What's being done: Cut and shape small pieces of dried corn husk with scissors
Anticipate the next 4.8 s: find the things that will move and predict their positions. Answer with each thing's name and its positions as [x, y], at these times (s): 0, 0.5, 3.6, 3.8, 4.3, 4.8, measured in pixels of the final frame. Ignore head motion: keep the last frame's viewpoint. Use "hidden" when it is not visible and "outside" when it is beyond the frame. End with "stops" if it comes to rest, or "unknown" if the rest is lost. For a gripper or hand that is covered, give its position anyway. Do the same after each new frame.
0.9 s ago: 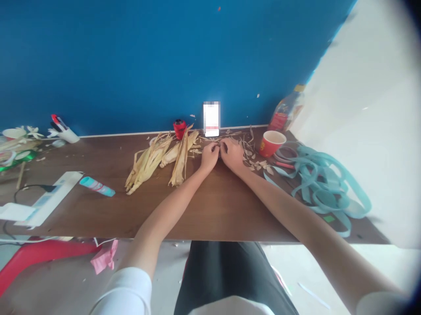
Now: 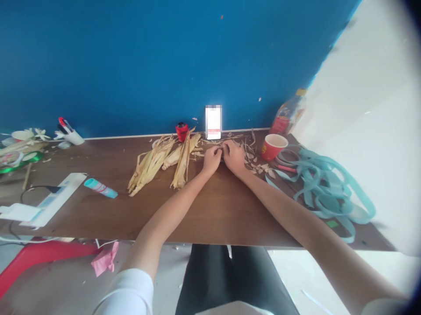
small piece of dried corn husk: [222, 147] [221, 146] [232, 143] stops

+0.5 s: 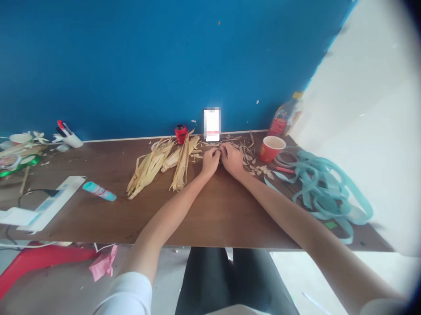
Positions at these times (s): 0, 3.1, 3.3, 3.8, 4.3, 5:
small piece of dried corn husk: [220, 148] [231, 145] [230, 144] [229, 143] [231, 144] [224, 147]

